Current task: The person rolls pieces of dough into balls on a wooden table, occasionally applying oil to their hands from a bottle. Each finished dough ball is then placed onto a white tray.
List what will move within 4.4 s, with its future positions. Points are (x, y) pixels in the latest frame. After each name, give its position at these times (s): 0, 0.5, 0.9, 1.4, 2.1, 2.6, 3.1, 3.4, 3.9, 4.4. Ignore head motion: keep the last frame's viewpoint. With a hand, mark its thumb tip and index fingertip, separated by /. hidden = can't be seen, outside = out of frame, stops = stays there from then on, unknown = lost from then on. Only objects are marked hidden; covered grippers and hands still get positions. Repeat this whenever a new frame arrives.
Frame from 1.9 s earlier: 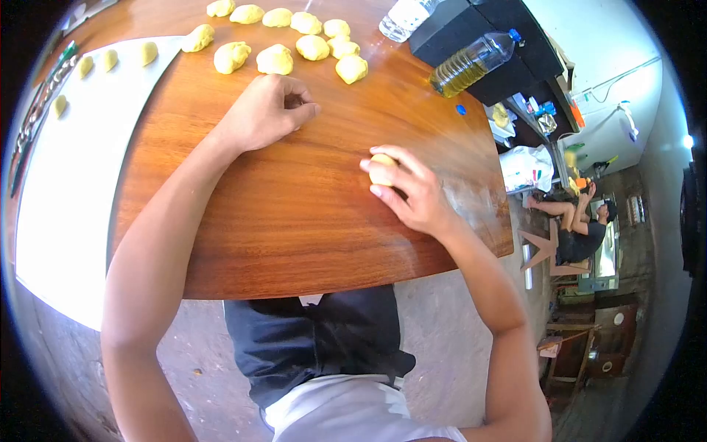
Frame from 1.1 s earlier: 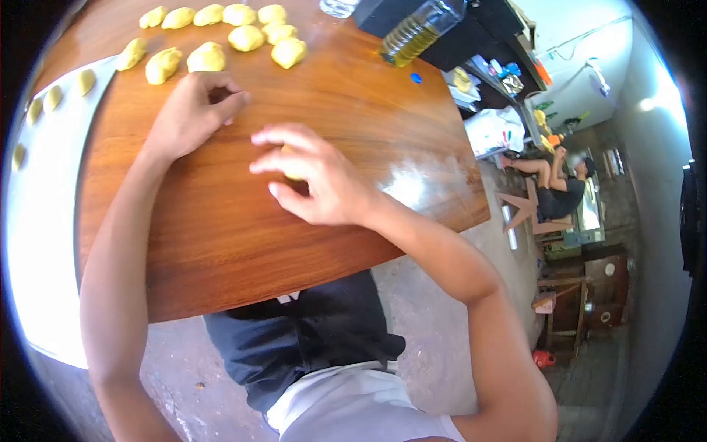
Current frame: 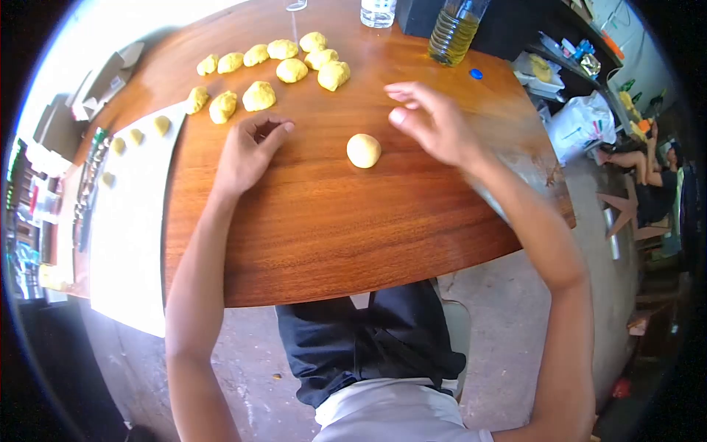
smooth yellow dough ball: (363, 150) (363, 144) (362, 139) (367, 142) (347, 137) (353, 127) (350, 137) (338, 142) (335, 145) (369, 153)
left hand: (289, 125)/(287, 128) (405, 135)/(402, 116) (381, 130)/(383, 109) (383, 145)/(391, 125) (366, 132)/(370, 118) (366, 132)/(375, 117) (369, 134)/(369, 112) (351, 140)/(347, 109) (347, 161)/(348, 123) (396, 159)/(406, 137)
right hand: (391, 113)/(388, 90) (428, 89)/(423, 86) (432, 93)/(426, 92) (429, 94)/(423, 94) (425, 95)/(421, 97) (426, 94)/(422, 96) (428, 95)/(424, 96) (422, 94)/(417, 95) (428, 94)/(424, 94) (430, 94)/(425, 95)

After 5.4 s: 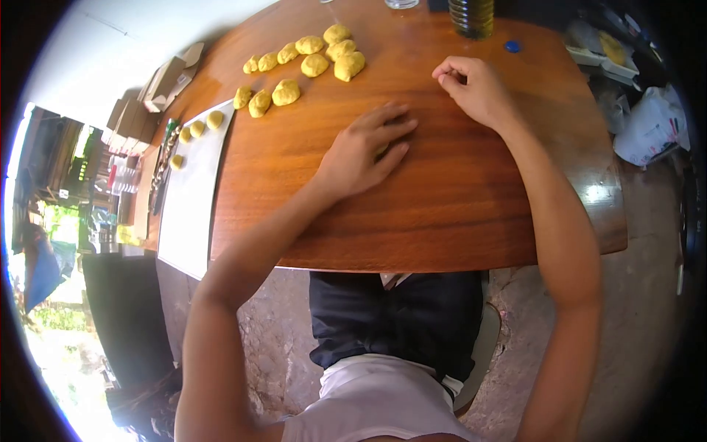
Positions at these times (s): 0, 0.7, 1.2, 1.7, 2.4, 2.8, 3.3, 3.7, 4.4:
smooth yellow dough ball: (380, 147) (351, 139) (359, 134) (373, 148) (333, 171) (345, 182) (329, 170) (346, 176) (339, 143)
left hand: (404, 153)/(418, 126) (369, 130)/(372, 116) (367, 130)/(365, 109) (388, 145)/(399, 124) (344, 162)/(342, 155) (355, 179)/(356, 173) (333, 177)/(337, 155) (357, 177)/(364, 150) (353, 134)/(355, 122)

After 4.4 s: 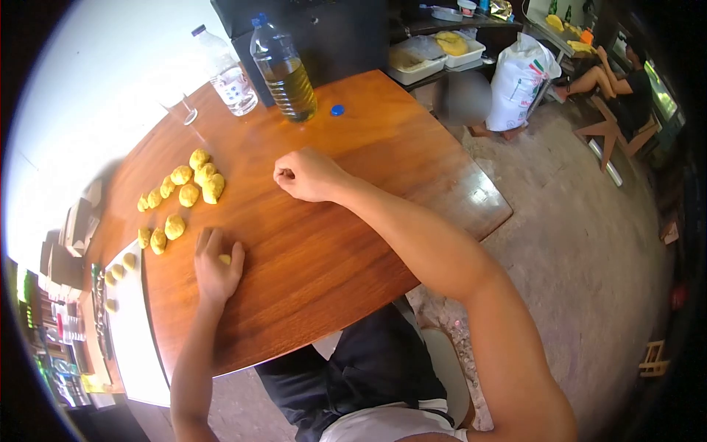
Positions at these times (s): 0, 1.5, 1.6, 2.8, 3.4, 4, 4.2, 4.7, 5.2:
smooth yellow dough ball: (224, 260) (247, 261) (233, 261) (257, 264) (242, 259) (258, 236) (265, 270) (253, 267) (242, 264)
left hand: (232, 248)/(230, 238) (268, 278)/(269, 257) (253, 276)/(251, 254) (265, 262)/(259, 240) (246, 259)/(243, 237) (270, 229)/(266, 213) (276, 270)/(272, 246) (289, 236)/(285, 213) (260, 252)/(263, 236)

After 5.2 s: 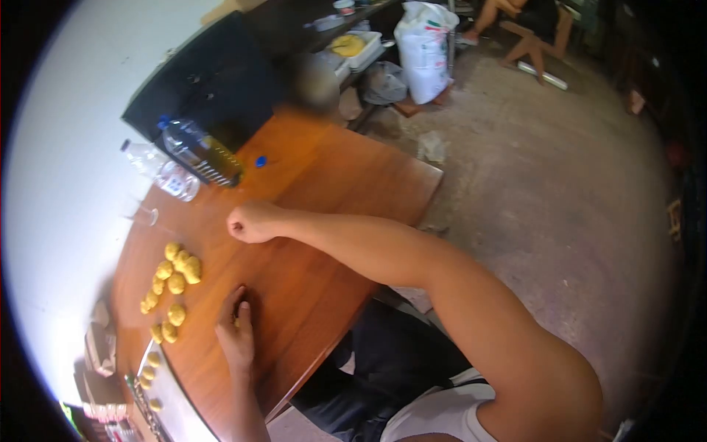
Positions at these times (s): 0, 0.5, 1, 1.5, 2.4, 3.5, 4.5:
smooth yellow dough ball: (236, 320) (226, 324) (229, 337) (234, 330) (234, 330) (234, 330) (212, 307)
left hand: (245, 304)/(242, 291) (231, 309)/(223, 294) (233, 321)/(228, 305) (255, 343)/(227, 310) (202, 316)/(206, 310) (217, 320)/(215, 309) (202, 319)/(177, 306)
right hand: (232, 232)/(236, 235) (234, 235)/(238, 238) (232, 230)/(235, 231) (237, 230)/(240, 228) (274, 307)/(243, 291) (208, 259)/(205, 252) (224, 315)/(208, 303)

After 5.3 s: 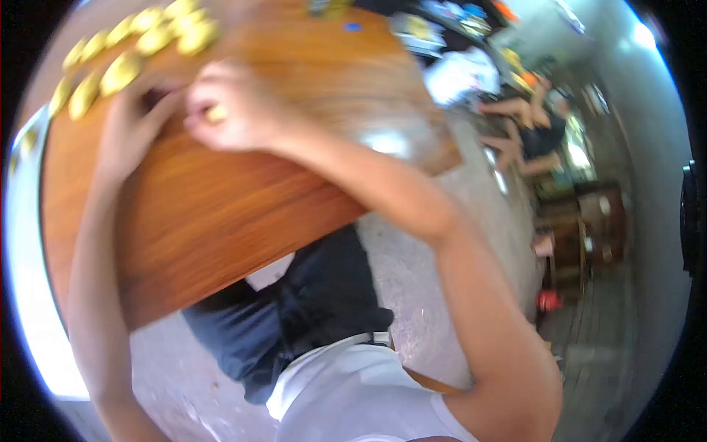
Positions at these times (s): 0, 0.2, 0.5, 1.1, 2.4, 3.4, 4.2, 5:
smooth yellow dough ball: (215, 113) (216, 115) (216, 118) (217, 126) (228, 140) (225, 122) (224, 121) (233, 119)
left hand: (176, 96)/(179, 91) (168, 100)/(169, 96) (155, 90)/(161, 86) (155, 88)/(156, 86) (132, 74)/(136, 84) (141, 70)/(140, 78) (165, 94)/(163, 90) (218, 140)/(217, 102)
right hand: (191, 125)/(201, 115) (210, 148)/(217, 137) (186, 141)/(187, 127) (210, 167)/(195, 142) (229, 172)/(211, 146) (233, 137)/(214, 87) (263, 89)/(259, 74) (259, 99)/(244, 92)

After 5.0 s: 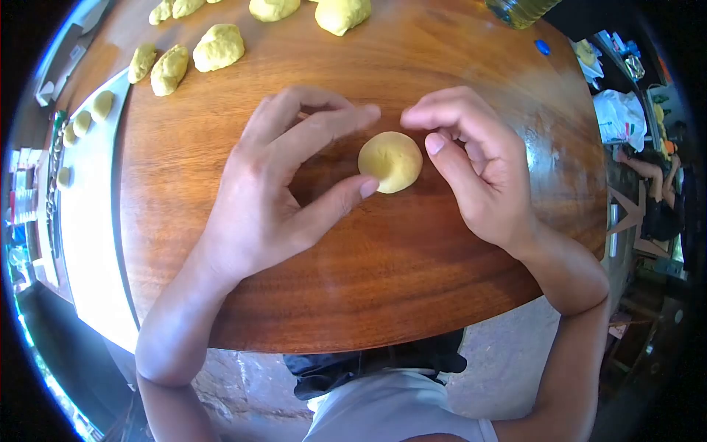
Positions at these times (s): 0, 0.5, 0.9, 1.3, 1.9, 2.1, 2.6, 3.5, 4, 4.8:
smooth yellow dough ball: (390, 161) (391, 163) (392, 164) (391, 163) (388, 153) (432, 171) (391, 167) (388, 163) (402, 161) (421, 155)
left hand: (363, 187)/(369, 129) (354, 179)/(370, 155) (349, 175)/(362, 152) (304, 141)/(339, 90) (390, 172)/(397, 119) (429, 210)/(470, 144) (422, 209)/(398, 102) (462, 382)/(473, 359) (441, 354)/(446, 340) (407, 359)/(412, 349)
right hand: (433, 137)/(414, 124) (432, 133)/(418, 133) (437, 134)/(411, 136) (432, 104)/(412, 97) (472, 48)/(460, 41) (454, 57)/(445, 51) (450, 60)/(439, 59) (465, 80)/(467, 82) (421, 194)/(359, 156) (416, 199)/(399, 117)

